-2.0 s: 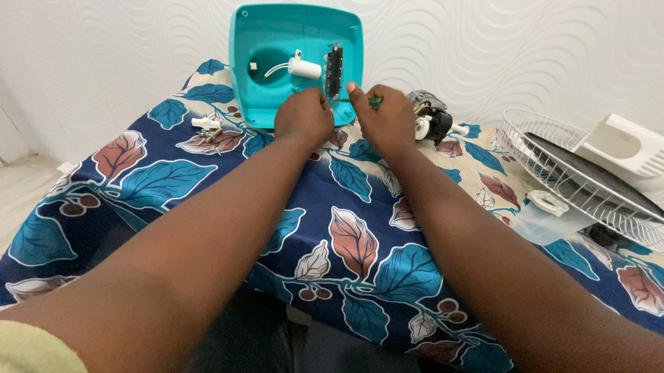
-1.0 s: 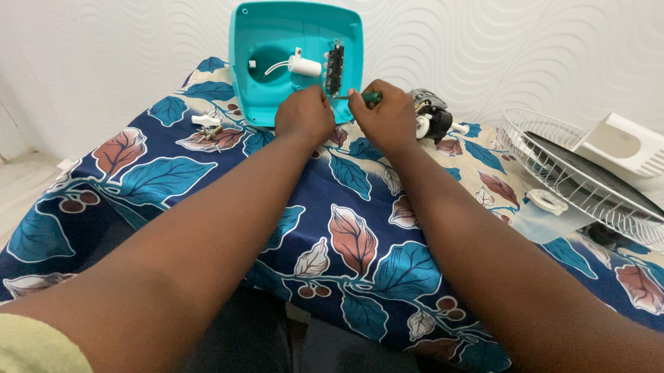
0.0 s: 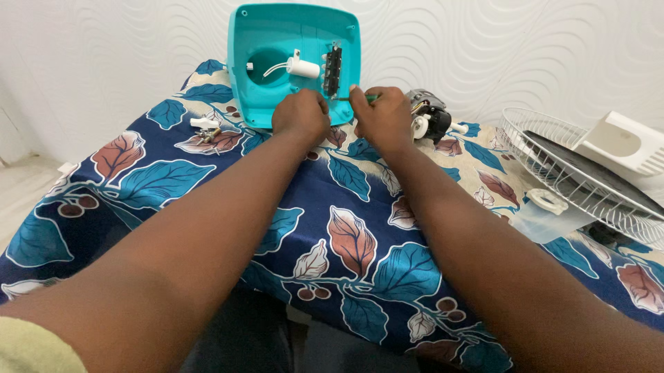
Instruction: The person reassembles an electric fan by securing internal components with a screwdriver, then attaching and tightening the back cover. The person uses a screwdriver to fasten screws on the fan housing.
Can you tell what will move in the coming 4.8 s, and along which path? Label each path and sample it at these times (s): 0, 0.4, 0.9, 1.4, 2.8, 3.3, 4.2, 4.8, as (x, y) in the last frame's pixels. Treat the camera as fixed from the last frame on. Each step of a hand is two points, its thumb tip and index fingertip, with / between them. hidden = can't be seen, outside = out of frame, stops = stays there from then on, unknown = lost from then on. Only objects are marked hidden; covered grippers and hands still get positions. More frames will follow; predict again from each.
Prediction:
green-handled screwdriver: (364, 98) (365, 95) (364, 99) (364, 98) (348, 114) stops
left hand: (322, 118)/(324, 113) (326, 118)/(324, 104) (326, 118)/(326, 103) (327, 119)/(324, 105) (343, 64)/(335, 32) (333, 62)/(327, 36) (333, 42)/(333, 44) (331, 42)/(329, 38)
right hand: (353, 89)/(357, 118) (347, 84)/(360, 91) (353, 97)/(359, 96) (350, 94)/(360, 101) (337, 112)/(341, 114) stops

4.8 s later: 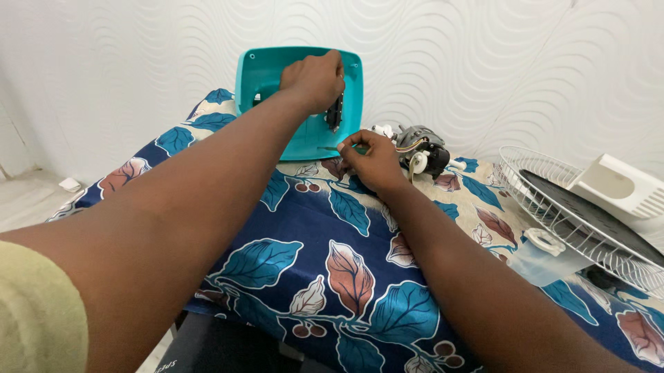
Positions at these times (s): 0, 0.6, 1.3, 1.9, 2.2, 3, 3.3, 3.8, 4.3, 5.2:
green-handled screwdriver: (350, 148) (353, 146) (356, 145) (358, 143) (357, 143) (357, 144) (359, 142) (366, 140) (368, 145) (363, 136)
left hand: (336, 79)/(334, 75) (340, 79)/(336, 74) (340, 82)/(337, 78) (339, 80)/(343, 72) (343, 96)/(341, 73) (338, 93)/(337, 74) (341, 94)/(335, 71) (327, 134)/(324, 100) (330, 134)/(328, 102) (329, 136)/(341, 105)
right hand: (340, 149)/(344, 150) (343, 146)/(346, 148) (345, 144)/(347, 145) (349, 141)/(350, 143) (347, 142)/(350, 143) (346, 142)/(349, 143) (349, 141)/(351, 140) (358, 138)/(360, 136) (358, 143)/(357, 142) (356, 141)/(360, 131)

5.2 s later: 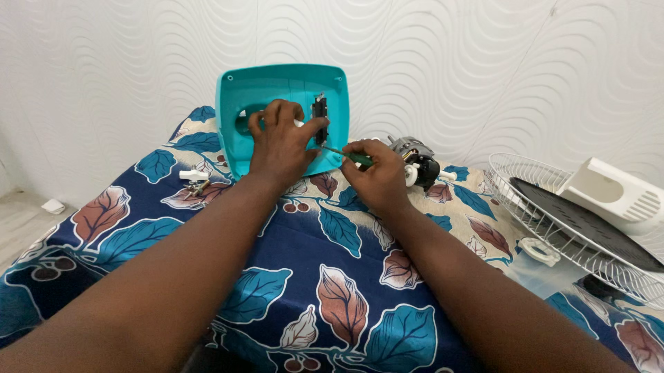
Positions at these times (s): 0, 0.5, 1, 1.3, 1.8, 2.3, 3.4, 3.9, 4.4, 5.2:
left hand: (316, 156)/(326, 125) (316, 156)/(327, 125) (310, 151)/(325, 122) (300, 132)/(315, 116) (296, 134)/(316, 115) (318, 155)/(331, 122) (314, 141)/(326, 127) (313, 143)/(325, 127) (294, 127)/(296, 95) (295, 136)/(289, 103)
right hand: (344, 161)/(347, 150) (344, 162)/(346, 150) (347, 159)/(348, 145) (343, 154)/(350, 147) (335, 152)/(347, 168) (347, 152)/(356, 147) (342, 148)/(349, 149) (342, 150)/(351, 142) (344, 151)/(353, 143) (342, 153)/(346, 146)

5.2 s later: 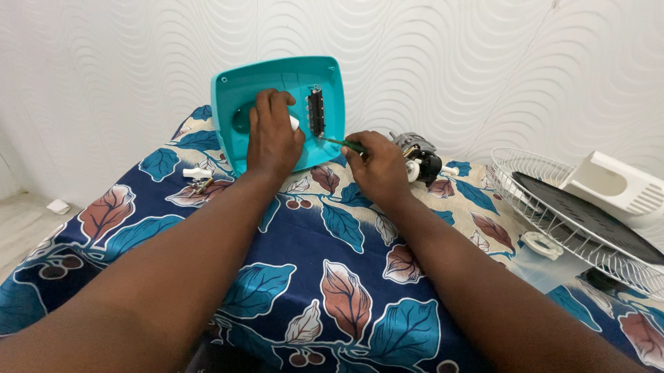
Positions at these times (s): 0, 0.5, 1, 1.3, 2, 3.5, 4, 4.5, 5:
green-handled screwdriver: (349, 144) (355, 145) (353, 144) (350, 145) (355, 123) (339, 121) (345, 126) (352, 142) (342, 141)
left hand: (297, 132)/(290, 98) (299, 132)/(294, 101) (304, 132)/(293, 100) (311, 136)/(306, 99) (316, 146)/(317, 108) (322, 145)/(315, 95) (319, 143)/(315, 103) (318, 144)/(311, 113) (319, 145)/(311, 114)
right hand: (343, 148)/(348, 142) (343, 137)/(348, 152) (339, 142)/(349, 147) (341, 146)/(350, 147) (347, 124)/(350, 120) (338, 123)/(332, 133) (343, 130)/(345, 126) (346, 148)/(353, 138) (344, 150)/(342, 143)

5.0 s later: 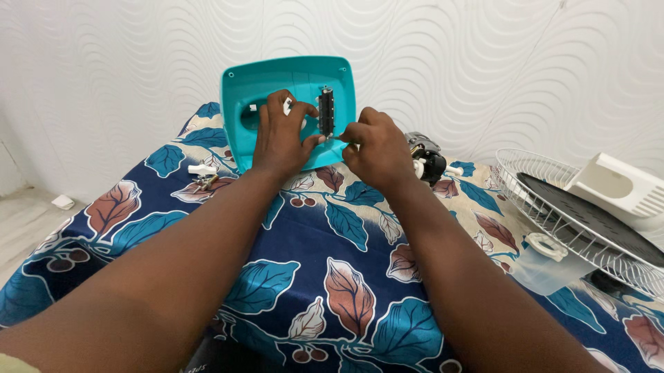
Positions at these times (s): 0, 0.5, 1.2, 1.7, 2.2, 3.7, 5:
green-handled screwdriver: (345, 140) (346, 144) (349, 142) (340, 145) (344, 149) (352, 90) (347, 117)
teal plastic fan base: (288, 113) (289, 113) (288, 114) (289, 113) (290, 113) (292, 113) (302, 114)
black push-button switch assembly: (326, 112) (326, 112) (327, 113) (327, 113) (327, 113) (329, 114) (338, 117)
left hand: (322, 144)/(314, 113) (322, 144)/(315, 114) (304, 130)/(309, 114) (304, 131)/(309, 116) (313, 129)/(311, 111) (316, 127)/(316, 101) (314, 116)/(312, 103)
right hand: (348, 150)/(346, 142) (346, 152)/(345, 146) (339, 140)/(348, 141) (345, 136)/(347, 162) (344, 155)/(348, 158) (328, 102)/(334, 92) (324, 127)/(344, 112)

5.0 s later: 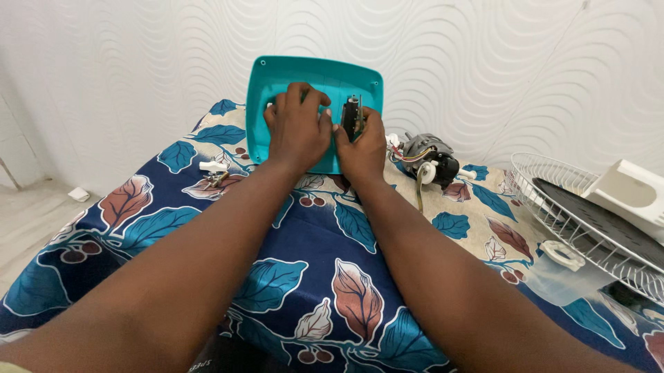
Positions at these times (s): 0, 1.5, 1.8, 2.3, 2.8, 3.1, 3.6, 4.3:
left hand: (327, 116)/(325, 103) (358, 108)/(341, 100) (356, 105)/(343, 95) (361, 95)/(343, 97) (352, 104)/(341, 103) (350, 104)/(343, 96) (345, 114)/(346, 88) (345, 109)/(348, 92)

